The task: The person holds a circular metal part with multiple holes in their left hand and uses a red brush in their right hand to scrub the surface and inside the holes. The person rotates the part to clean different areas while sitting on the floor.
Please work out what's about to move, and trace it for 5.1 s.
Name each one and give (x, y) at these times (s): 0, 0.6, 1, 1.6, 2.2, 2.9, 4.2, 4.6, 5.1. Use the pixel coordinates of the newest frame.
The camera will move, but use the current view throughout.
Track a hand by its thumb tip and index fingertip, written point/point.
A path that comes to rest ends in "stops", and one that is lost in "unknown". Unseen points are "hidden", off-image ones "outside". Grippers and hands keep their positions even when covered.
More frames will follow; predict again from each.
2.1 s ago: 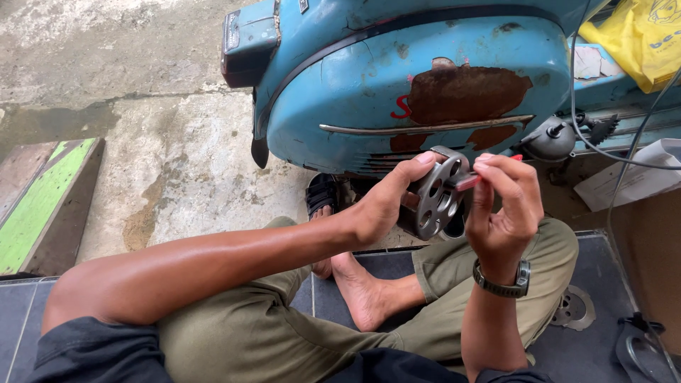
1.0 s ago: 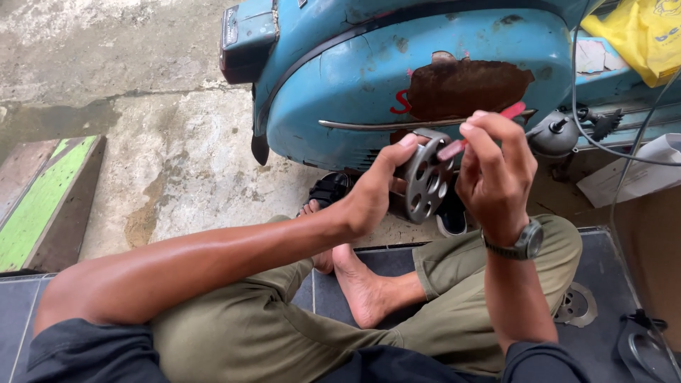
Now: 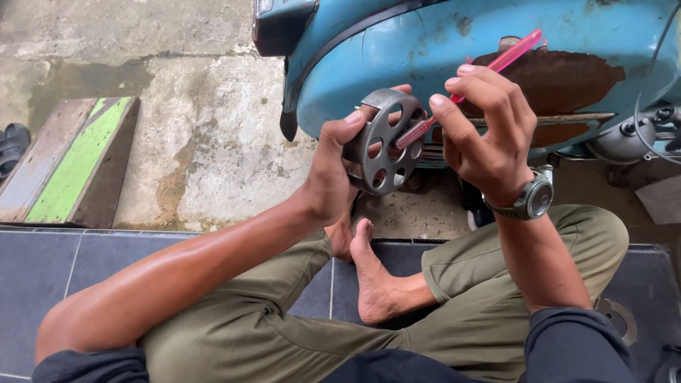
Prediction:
round metal part with holes: (387, 143) (404, 133) (422, 140) (440, 162) (423, 160) (420, 156) (416, 164) (422, 172) (432, 170)
red toothbrush: (462, 94) (465, 104) (494, 93) (524, 90) (498, 119) (488, 121) (498, 101) (494, 114) (513, 115)
left hand: (353, 115)/(408, 87) (377, 108)/(421, 81) (386, 108)/(437, 97) (406, 125)/(459, 119) (383, 129)/(443, 118) (378, 127)/(446, 110) (381, 131)/(438, 117) (389, 134)/(442, 132) (396, 132)/(453, 126)
right hand: (438, 101)/(435, 97) (458, 107)/(454, 95) (481, 103)/(467, 96) (503, 117)/(483, 99) (528, 115)/(491, 106) (505, 121)/(475, 115) (483, 108)/(470, 104) (490, 128)/(462, 115) (511, 132)/(480, 115)

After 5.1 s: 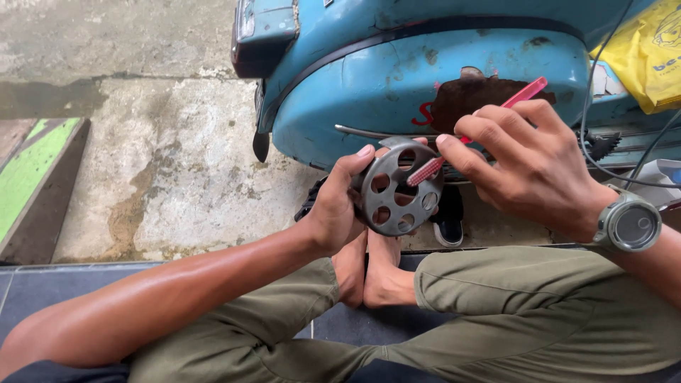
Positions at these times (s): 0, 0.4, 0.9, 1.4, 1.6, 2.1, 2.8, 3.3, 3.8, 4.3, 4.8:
red toothbrush: (470, 136) (480, 133) (478, 137) (483, 132) (481, 136) (479, 136) (485, 131) (493, 126) (498, 121) (489, 136) (493, 137)
right hand: (470, 152)/(442, 136) (477, 148)/(450, 135) (477, 153)/(451, 138) (476, 143)/(455, 130) (477, 148)/(455, 133) (479, 144)/(455, 131) (481, 139)/(455, 129) (480, 136)/(459, 128) (485, 132)/(467, 123) (488, 140)/(465, 128) (485, 144)/(465, 130)

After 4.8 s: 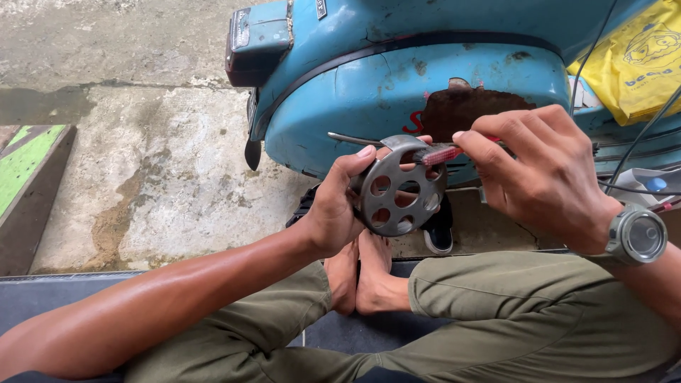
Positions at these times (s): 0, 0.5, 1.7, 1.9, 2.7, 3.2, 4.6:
round metal part with holes: (402, 186) (404, 183) (410, 184) (413, 184) (413, 186) (419, 187) (422, 188)
left hand: (366, 152)/(425, 140) (367, 149)/(425, 137) (372, 152)/(433, 135) (375, 150)/(434, 138) (376, 153)/(434, 141) (382, 155)/(439, 145) (383, 157)/(441, 142)
right hand: (479, 148)/(460, 134) (487, 132)/(473, 125) (487, 140)/(471, 127) (489, 134)/(475, 127) (490, 131)/(476, 124) (490, 128)/(478, 123) (490, 134)/(472, 126)

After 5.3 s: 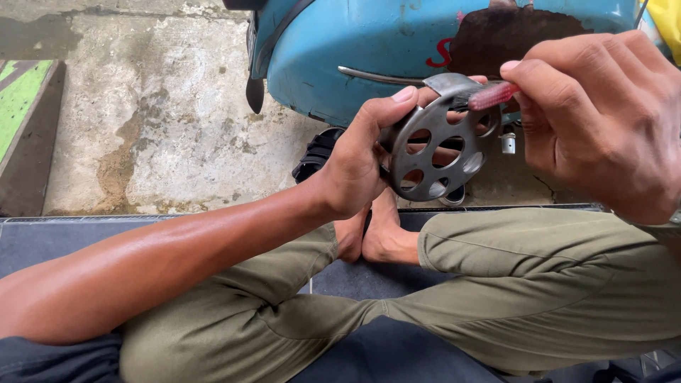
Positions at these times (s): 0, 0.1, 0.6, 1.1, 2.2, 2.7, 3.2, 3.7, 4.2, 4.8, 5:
red toothbrush: (524, 86) (524, 86) (527, 83) (530, 81) (520, 88) (517, 73) (516, 83) (521, 75) (509, 79) (507, 72) (539, 63)
left hand: (400, 100)/(463, 89) (402, 98)/(471, 85) (404, 94)/(467, 91) (401, 92)/(466, 91) (402, 94)/(459, 97) (399, 89)/(454, 97) (403, 89)/(458, 99) (401, 92)/(460, 103) (406, 91)/(460, 101) (394, 91)/(451, 95) (411, 88)/(470, 85)
right hand: (525, 81)/(509, 63) (525, 80)/(509, 65) (527, 75)/(511, 60) (530, 68)/(515, 60) (513, 85)/(505, 64) (513, 71)/(500, 55) (510, 79)/(490, 65) (518, 79)/(496, 63) (507, 84)/(485, 65) (501, 82)/(482, 60) (525, 68)/(506, 46)

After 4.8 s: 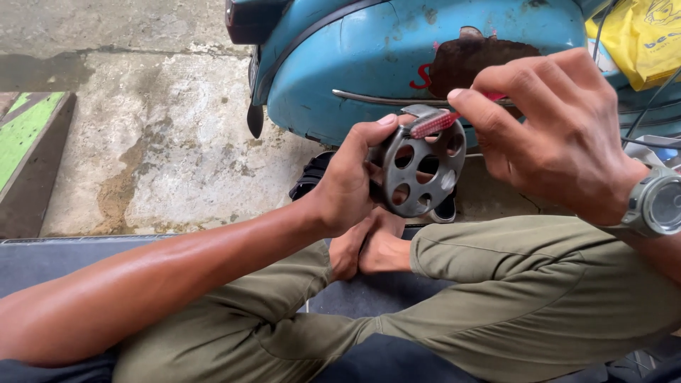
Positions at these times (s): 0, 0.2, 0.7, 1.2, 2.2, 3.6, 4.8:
round metal part with holes: (422, 162) (440, 159) (486, 129) (507, 15) (444, 80) (432, 79) (442, 86)
red toothbrush: (482, 103) (507, 96) (569, 53) outside (490, 71) (485, 52) (488, 88)
left hand: (386, 119)/(436, 123) (400, 117)/(451, 114) (444, 82)/(495, 67) outside (398, 40)/(458, 30) (383, 37)/(451, 28) (390, 51)/(452, 38)
right hand: (477, 112)/(459, 93) (497, 100)/(479, 83) (552, 62)/(527, 36) outside (486, 66)/(481, 55) (490, 59)/(481, 39) (499, 94)/(493, 80)

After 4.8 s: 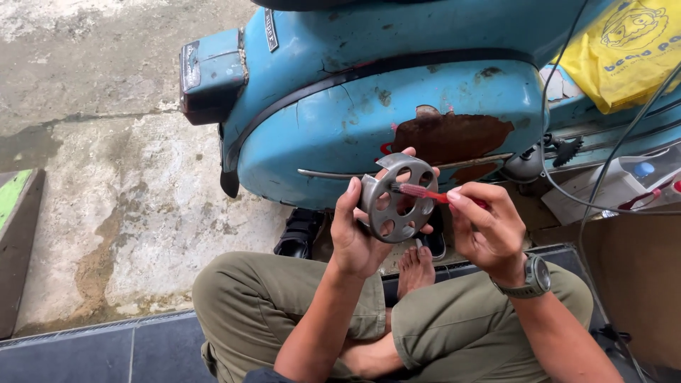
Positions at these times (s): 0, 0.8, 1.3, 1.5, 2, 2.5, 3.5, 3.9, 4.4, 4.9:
red toothbrush: (442, 198) (438, 205) (442, 205) (434, 215) (431, 215) (435, 179) (439, 195) (445, 191) (447, 193) (451, 193)
left hand: (350, 178)/(407, 148) (350, 178)/(407, 145) (352, 179)/(407, 147) (352, 179)/(408, 146) (350, 174)/(410, 147) (339, 175)/(401, 145) (347, 184)/(403, 148) (349, 190)/(405, 146) (341, 194)/(407, 149) (343, 197)/(408, 150)
right hand: (452, 201)/(444, 194) (448, 216)/(444, 202) (458, 217)/(450, 202) (453, 221)/(447, 205) (452, 220)/(446, 204) (453, 179)/(445, 171) (440, 188)/(455, 191) (445, 185)/(456, 188) (450, 186)/(457, 187) (453, 187)/(460, 188)

